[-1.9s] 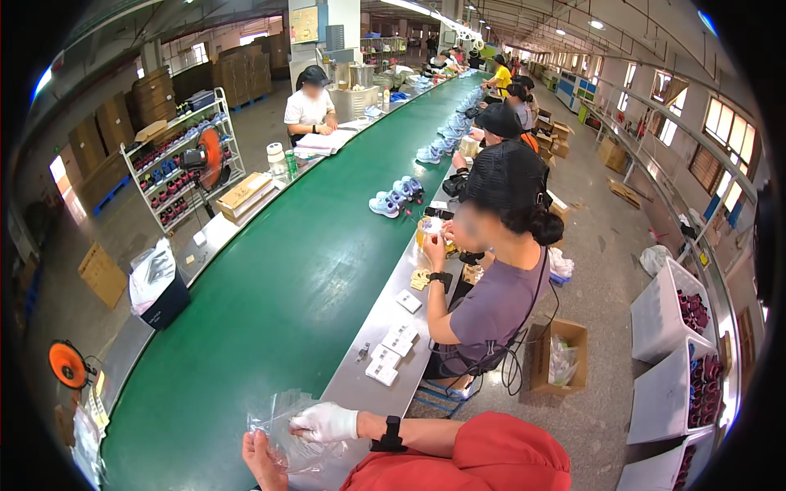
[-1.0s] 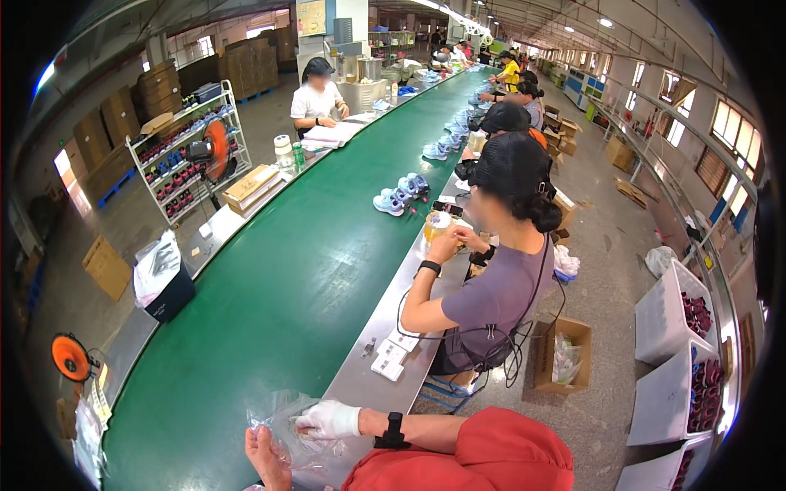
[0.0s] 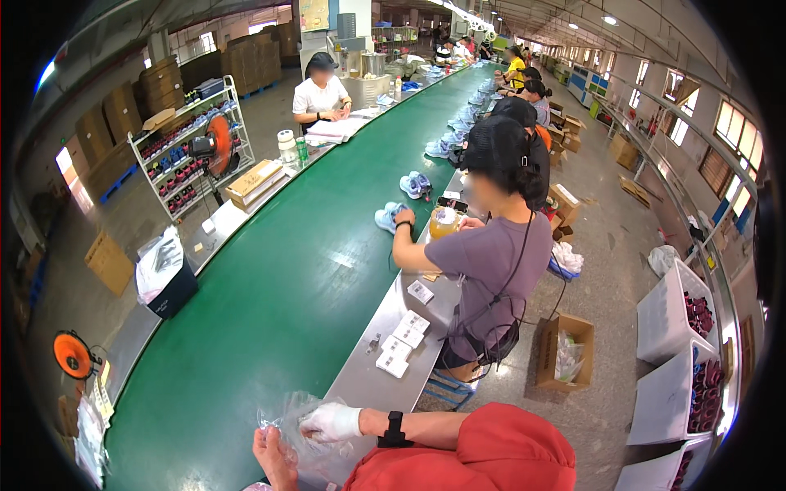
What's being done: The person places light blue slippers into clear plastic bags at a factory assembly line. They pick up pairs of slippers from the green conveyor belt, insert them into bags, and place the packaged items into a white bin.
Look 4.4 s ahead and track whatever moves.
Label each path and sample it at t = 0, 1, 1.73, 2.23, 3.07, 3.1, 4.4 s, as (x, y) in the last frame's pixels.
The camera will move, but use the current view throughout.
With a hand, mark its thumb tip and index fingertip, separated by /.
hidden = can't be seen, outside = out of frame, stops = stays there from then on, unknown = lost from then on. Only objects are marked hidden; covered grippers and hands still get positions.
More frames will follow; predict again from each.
clear plastic bag: (300, 430) (306, 427) (323, 430) (319, 422) (317, 434) (317, 433) (282, 431)
left hand: (272, 429)/(272, 433) (277, 428)/(276, 425) (299, 428)/(299, 430) (317, 434)/(318, 437) (285, 428)/(289, 436) (283, 428)/(288, 436) (240, 436)/(250, 443)
right hand: (318, 437)/(312, 434) (315, 440)/(313, 438) (317, 442)/(315, 437) (313, 437)/(308, 433) (325, 442)/(320, 436) (325, 442)/(320, 436) (307, 380)/(308, 380)

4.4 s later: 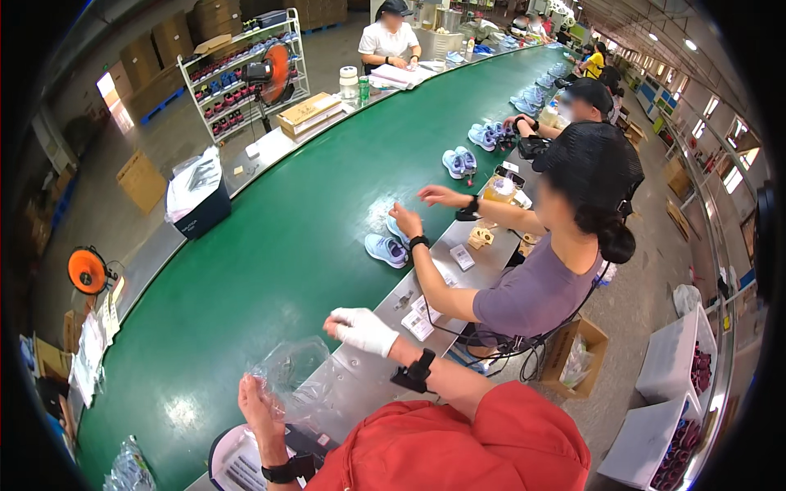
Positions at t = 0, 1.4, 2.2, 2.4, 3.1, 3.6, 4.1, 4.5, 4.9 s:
pair of light blue shoes: (389, 244) (312, 306) (313, 347) (300, 356) (229, 342) stops
clear plastic bag: (295, 381) (272, 321) (293, 370) (311, 367) (236, 347) stops
clear plastic bag: hidden hidden hidden hidden (263, 385) (299, 357) (335, 355) (333, 326) (333, 330)
left hand: (247, 377)/(256, 385) (258, 319)/(270, 325) (320, 380)/(321, 383) (360, 374)/(360, 377) (246, 363)/(256, 360) (259, 353)/(260, 354) (356, 394)/(359, 394) (366, 406)/(367, 404) (294, 374)/(293, 376)
right hand: (331, 328)/(331, 327) (352, 312)/(348, 307) (326, 371)/(326, 355) (316, 366)/(315, 354) (286, 373)/(290, 376) (344, 325)/(347, 321) (314, 340)/(304, 340) (305, 306)/(298, 296) (310, 341)/(307, 333)

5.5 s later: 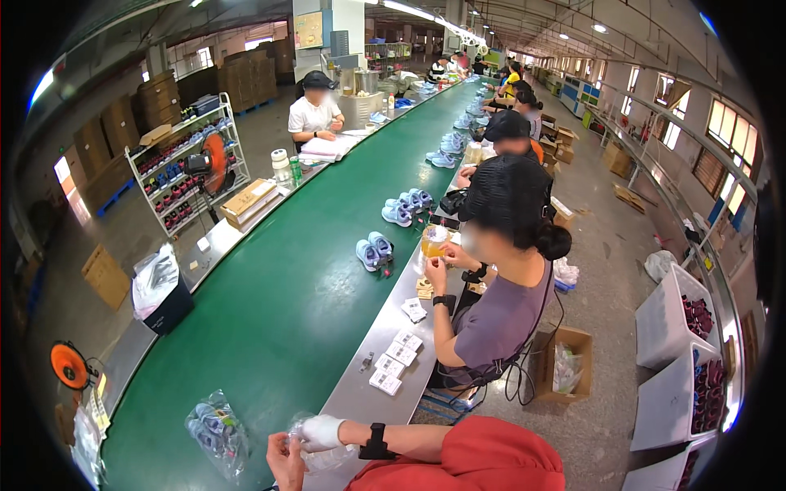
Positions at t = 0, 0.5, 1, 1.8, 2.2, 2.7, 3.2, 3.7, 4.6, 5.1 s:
pair of light blue shoes: (375, 250) (375, 250) (375, 250) (375, 250) (375, 250) (359, 258) (329, 278) (281, 395) (258, 449) (270, 409)
clear plastic bag: (316, 447) (304, 445) (302, 445) (304, 466) (293, 456) (294, 436) (284, 408) (285, 413) (263, 449) (274, 414)
left hand: (297, 443)/(289, 438) (282, 440)/(273, 438) (284, 443)/(281, 440) (268, 450)/(265, 450) (251, 450)/(250, 452) (254, 425)/(254, 429) (247, 398)/(251, 402) (259, 400)/(261, 402) (321, 435)/(321, 429) (248, 411)/(238, 399)
right hand: (304, 449)/(297, 442) (293, 445)/(288, 440) (288, 436)/(282, 433) (287, 444)/(285, 444) (303, 370)/(303, 369) (359, 295)/(367, 282) (338, 302)/(345, 301) (324, 423)/(319, 411) (297, 453)/(287, 448) (287, 434)/(287, 423)

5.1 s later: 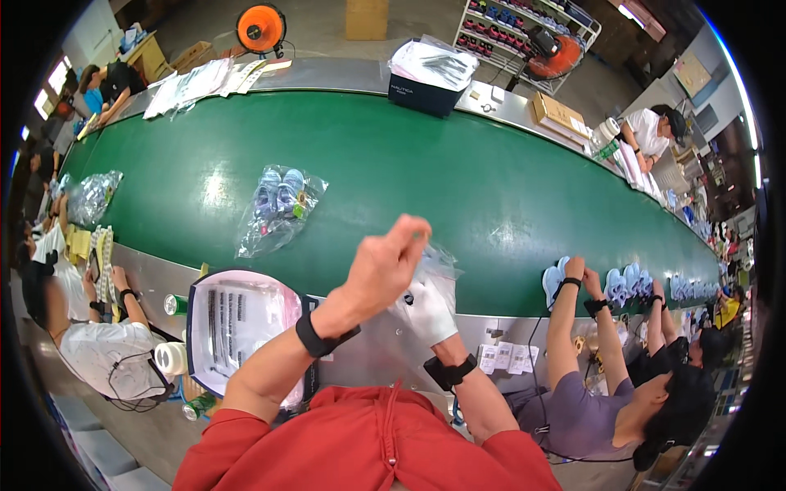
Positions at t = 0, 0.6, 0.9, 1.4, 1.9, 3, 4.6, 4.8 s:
pair of light blue shoes: (424, 273) (347, 196) (302, 209) stops
clear plastic bag: (424, 282) (353, 211) (300, 225) stops
clear plastic bag: hidden hidden hidden hidden (266, 330) (272, 317) (391, 283) (403, 296)
left hand: (430, 268)/(439, 251) (294, 302)/(279, 280) (302, 351)/(291, 346) (304, 346)/(300, 340) (288, 340)/(290, 342) (265, 301)/(275, 305) (381, 243)/(382, 244) (379, 243)/(384, 240)
right hand: (399, 297)/(409, 289) (344, 243)/(350, 231) (354, 341)/(356, 338) (364, 354)/(364, 349) (366, 356)/(366, 351) (337, 338)/(329, 324) (386, 312)/(384, 300) (440, 310)/(425, 309)

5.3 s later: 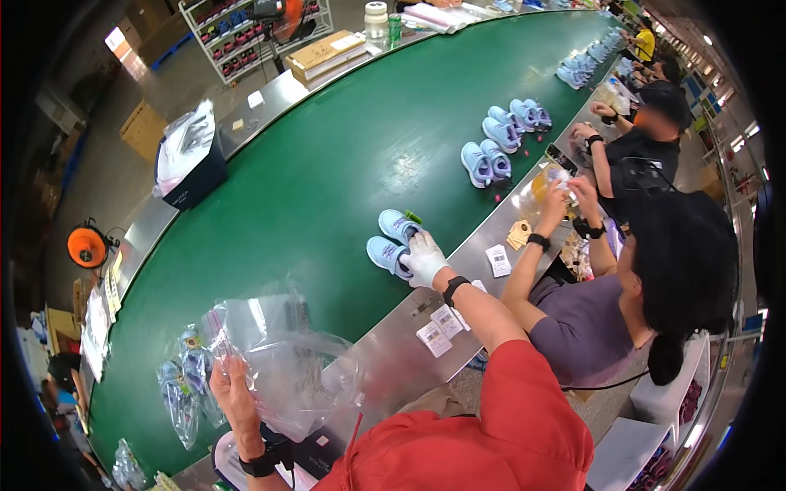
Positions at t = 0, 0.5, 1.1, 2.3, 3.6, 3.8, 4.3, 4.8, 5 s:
pair of light blue shoes: (395, 243) (357, 280) (342, 413) (228, 367) stops
clear plastic bag: (289, 366) (293, 388) (320, 437) (231, 376) stops
clear plastic bags: hidden hidden hidden (308, 410) (324, 385) (295, 382) (299, 408) stops
left hand: (235, 361)/(242, 367) (253, 340)/(260, 340) (328, 372)/(329, 373) (258, 370)/(264, 361) (342, 438)/(343, 439) (267, 398)/(270, 399) (268, 400)/(270, 398) (261, 396)/(263, 393) (260, 395)/(263, 392)
right hand: (412, 275)/(409, 259) (423, 273)/(385, 267) (362, 421)/(347, 411) (286, 388)/(295, 394) (314, 368)/(307, 353) (299, 375)/(294, 359) (309, 386)/(304, 379) (311, 398)/(306, 387) (312, 402)/(308, 391)

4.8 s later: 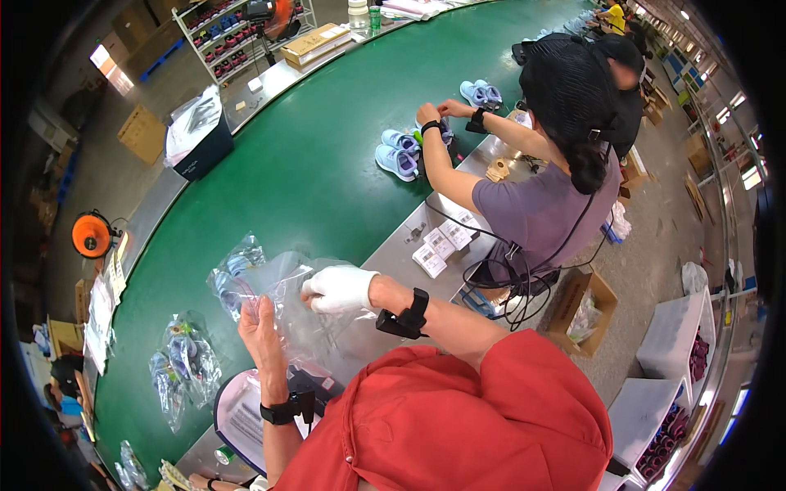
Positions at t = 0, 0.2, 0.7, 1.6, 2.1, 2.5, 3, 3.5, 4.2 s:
pair of light blue shoes: (398, 155) (398, 155) (398, 155) (398, 155) (383, 159) (380, 157) (356, 185) (332, 245) (310, 342)
clear plastic bags: (307, 309) (307, 311) (294, 323) (309, 312) (311, 307) (312, 300) (309, 310) (311, 322) (328, 302)
left hand: (267, 301)/(269, 300) (266, 303)/(270, 302) (242, 314)/(245, 313) (261, 296)/(263, 292) (272, 299)/(272, 301) (275, 295)/(274, 299) (273, 309)/(274, 313) (268, 297)/(272, 297) (364, 294)/(361, 296)
right hand: (316, 304)/(311, 299) (317, 307)/(313, 302) (314, 315)/(318, 310) (354, 260)/(356, 256) (384, 190)/(382, 183) (384, 201)/(387, 193) (354, 233)/(362, 220) (396, 220)/(355, 228) (354, 363)/(347, 353)

